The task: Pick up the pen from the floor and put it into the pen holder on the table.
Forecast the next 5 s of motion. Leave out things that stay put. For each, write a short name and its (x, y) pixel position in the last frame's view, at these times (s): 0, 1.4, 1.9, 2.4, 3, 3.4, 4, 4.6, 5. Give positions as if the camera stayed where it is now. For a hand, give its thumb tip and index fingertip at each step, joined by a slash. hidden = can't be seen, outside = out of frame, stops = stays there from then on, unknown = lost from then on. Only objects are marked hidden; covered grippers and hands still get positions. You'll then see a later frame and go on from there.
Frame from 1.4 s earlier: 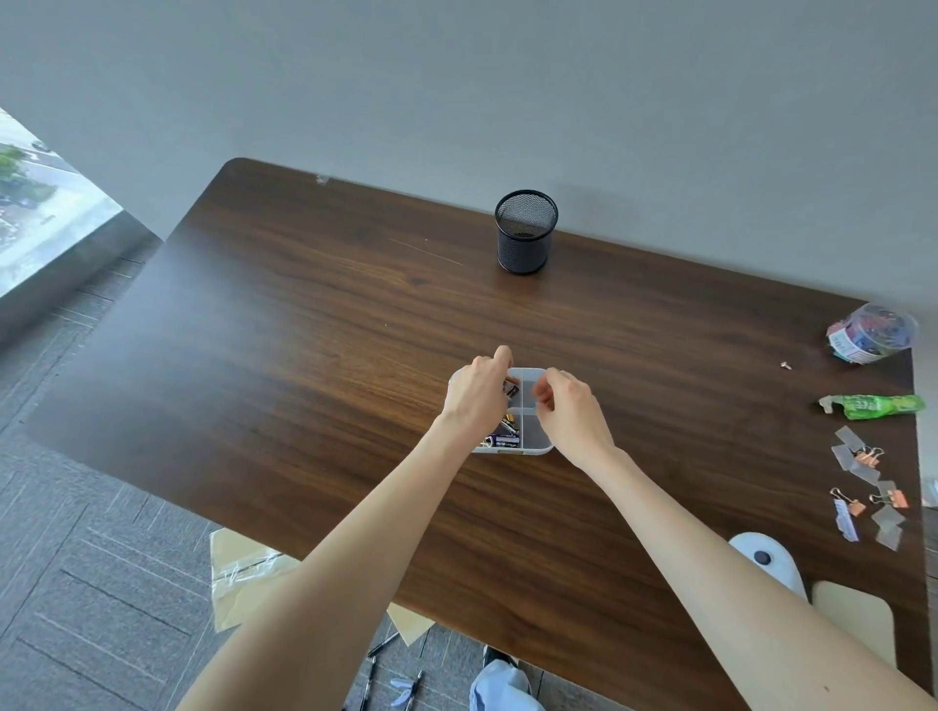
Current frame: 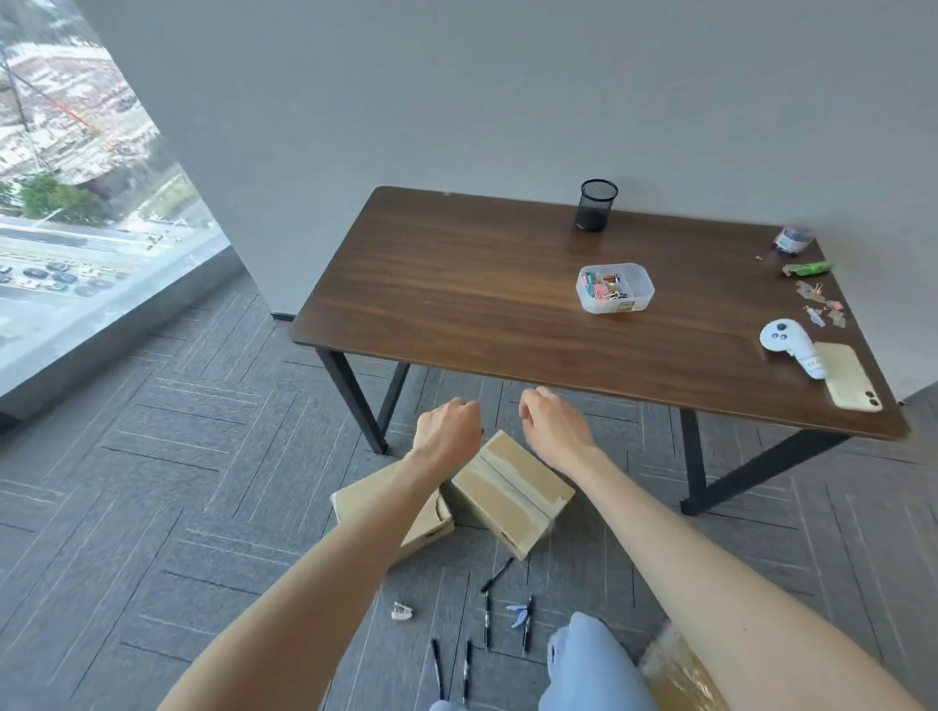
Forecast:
black pens (first bunch): (451, 668) (451, 668) (451, 668) (451, 668) (465, 645) (482, 647) (519, 639) (536, 623) (532, 633)
black pens (second bunch): (497, 575) (497, 575) (497, 575) (497, 575) (497, 575) (497, 575) (504, 583) (493, 601) (503, 612)
left hand: (469, 420)/(469, 424) outside (244, 689)/(253, 683) (375, 621)/(378, 620) (426, 617)/(427, 621) (455, 617)/(463, 614) (487, 590)/(492, 577) (491, 610)/(478, 596) (493, 622)/(490, 612)
right hand: (533, 415)/(528, 416) outside outside (423, 672)/(421, 677) (445, 664)/(457, 656) (465, 660)/(479, 659) (499, 652)/(516, 647) (520, 632)/(532, 634) (516, 641)/(515, 652)

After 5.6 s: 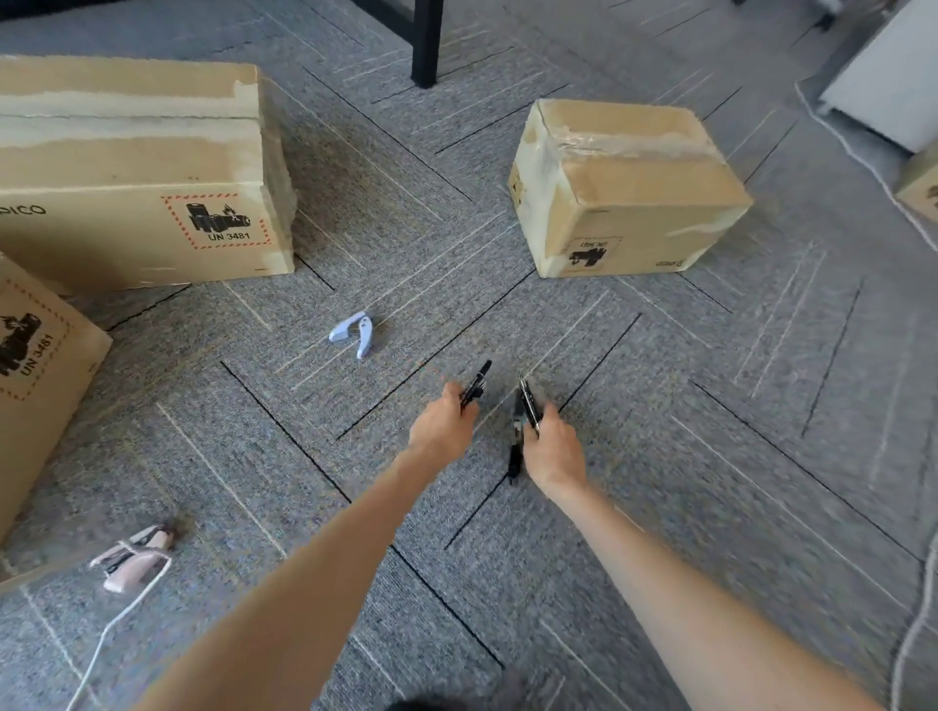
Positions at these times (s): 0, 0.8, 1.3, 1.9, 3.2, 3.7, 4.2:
black pens (first bunch): (529, 406) (543, 418) (450, 107) hidden hidden hidden hidden
black pens (second bunch): (473, 386) (498, 383) (297, 57) hidden hidden hidden hidden
black pen: (516, 443) (506, 388) hidden hidden hidden hidden hidden
left hand: (472, 401)/(460, 392) (500, 402)/(482, 415) (272, 130)/(277, 117) unknown
right hand: (529, 424)/(540, 410) (537, 435)/(535, 445) (435, 115)/(443, 156) unknown

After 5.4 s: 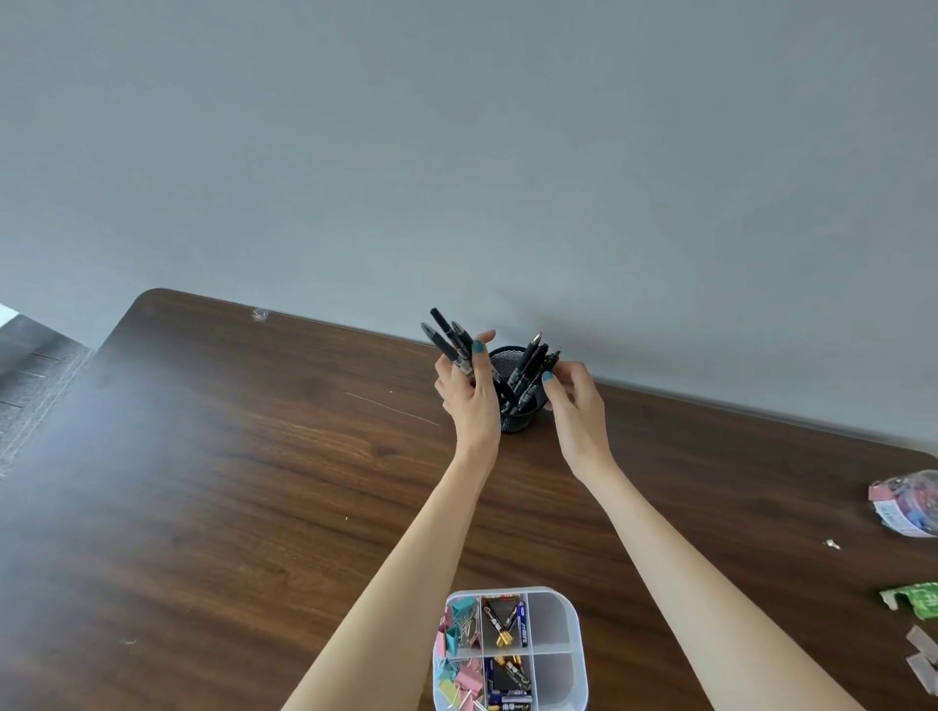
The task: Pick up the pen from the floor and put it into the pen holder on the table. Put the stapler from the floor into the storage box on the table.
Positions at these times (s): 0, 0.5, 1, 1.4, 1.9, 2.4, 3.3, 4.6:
black pens (second bunch): (462, 352) (477, 379) stops
left hand: (479, 342)/(498, 331) (526, 407)/(477, 341) (496, 431)/(471, 380) (452, 464)/(428, 411) outside outside outside outside
right hand: (546, 375)/(541, 370) (545, 394)/(537, 376) (526, 409)/(520, 384) (515, 462)/(513, 439) outside outside outside outside

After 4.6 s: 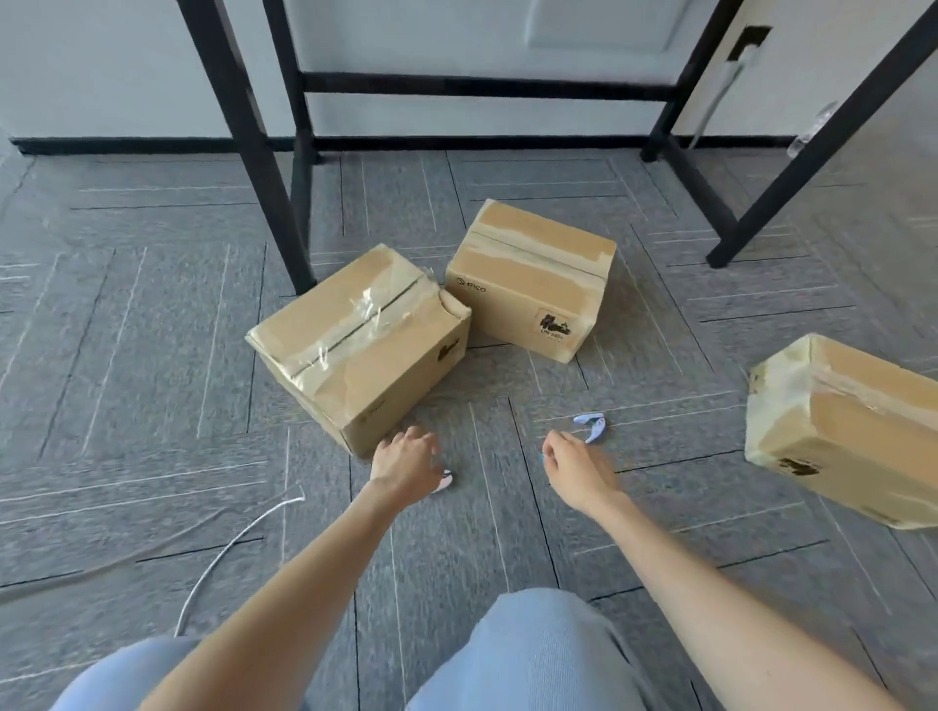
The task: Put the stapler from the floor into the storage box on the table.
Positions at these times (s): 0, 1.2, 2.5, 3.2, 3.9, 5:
pink stapler: (443, 481) hidden outside outside outside outside
blue stapler: (591, 425) (543, 414) outside outside outside outside
left hand: (441, 467)/(437, 446) (488, 405)/(493, 387) outside outside outside outside
right hand: (549, 451)/(549, 452) (556, 420)/(549, 410) outside outside outside outside

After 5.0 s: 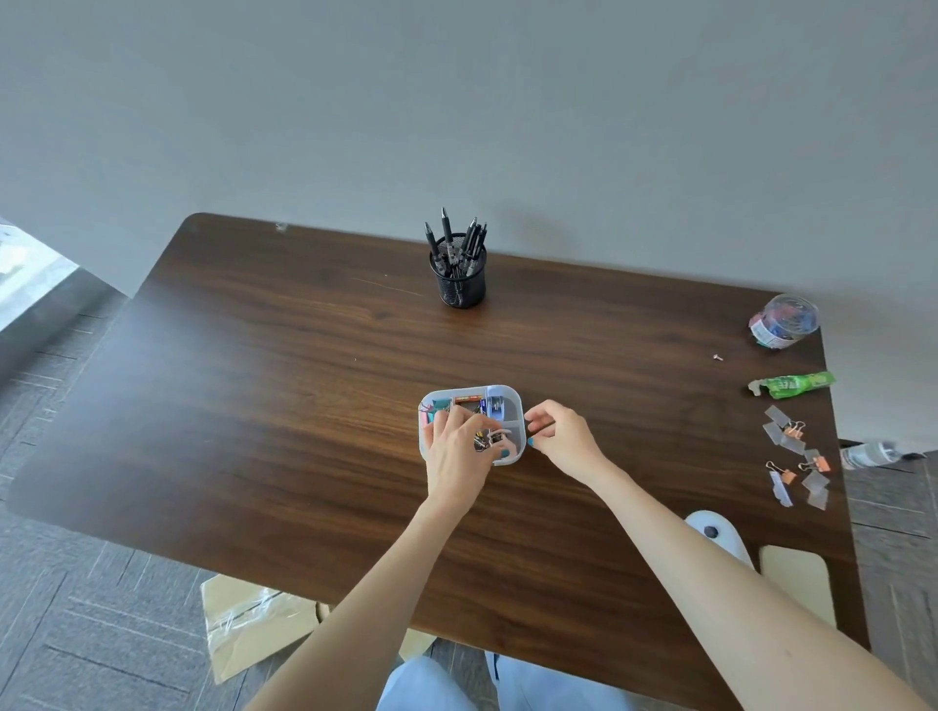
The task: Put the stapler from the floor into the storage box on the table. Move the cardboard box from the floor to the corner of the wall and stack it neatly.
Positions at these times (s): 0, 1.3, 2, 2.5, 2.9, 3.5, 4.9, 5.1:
pink stapler: (492, 438) (398, 284) (398, 284) (398, 284) (398, 284) (398, 284) hidden hidden
clear plastic storage box: (472, 424) (374, 348) (395, 279) (399, 270) stops
left hand: (500, 441)/(492, 421) (331, 372)/(334, 302) (345, 297)/(356, 232) (285, 323)/(293, 296) (200, 412)/(216, 397) outside/(92, 692) outside (122, 678)/(130, 657)
right hand: (536, 439)/(528, 422) (384, 376)/(406, 314) (399, 302)/(427, 252) (353, 335)/(361, 313) (276, 414)/(280, 406) outside outside (204, 692)/(222, 679)

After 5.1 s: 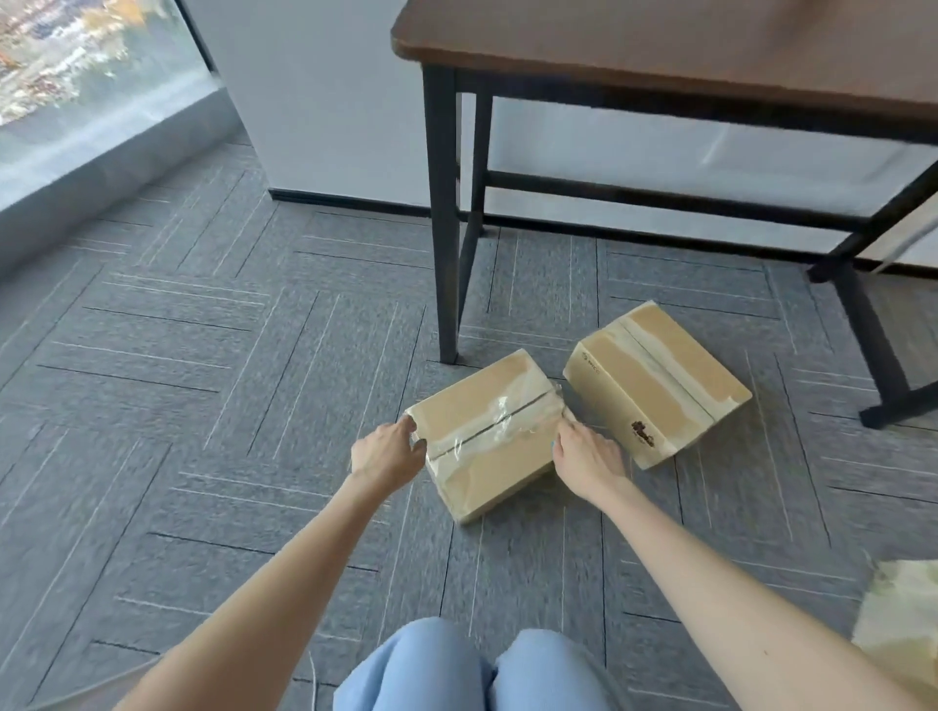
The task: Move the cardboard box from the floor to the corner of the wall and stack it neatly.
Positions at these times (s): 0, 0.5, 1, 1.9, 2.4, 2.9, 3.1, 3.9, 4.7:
cardboard box with loose clear tape: (488, 434) (489, 428) (483, 425) (300, 162) outside outside outside (336, 191) (371, 249)
left hand: (421, 435)/(411, 423) (465, 435)/(407, 405) (448, 414)/(390, 377) unknown
right hand: (557, 434)/(563, 429) (521, 417)/(566, 393) (518, 413)/(567, 402) outside unknown

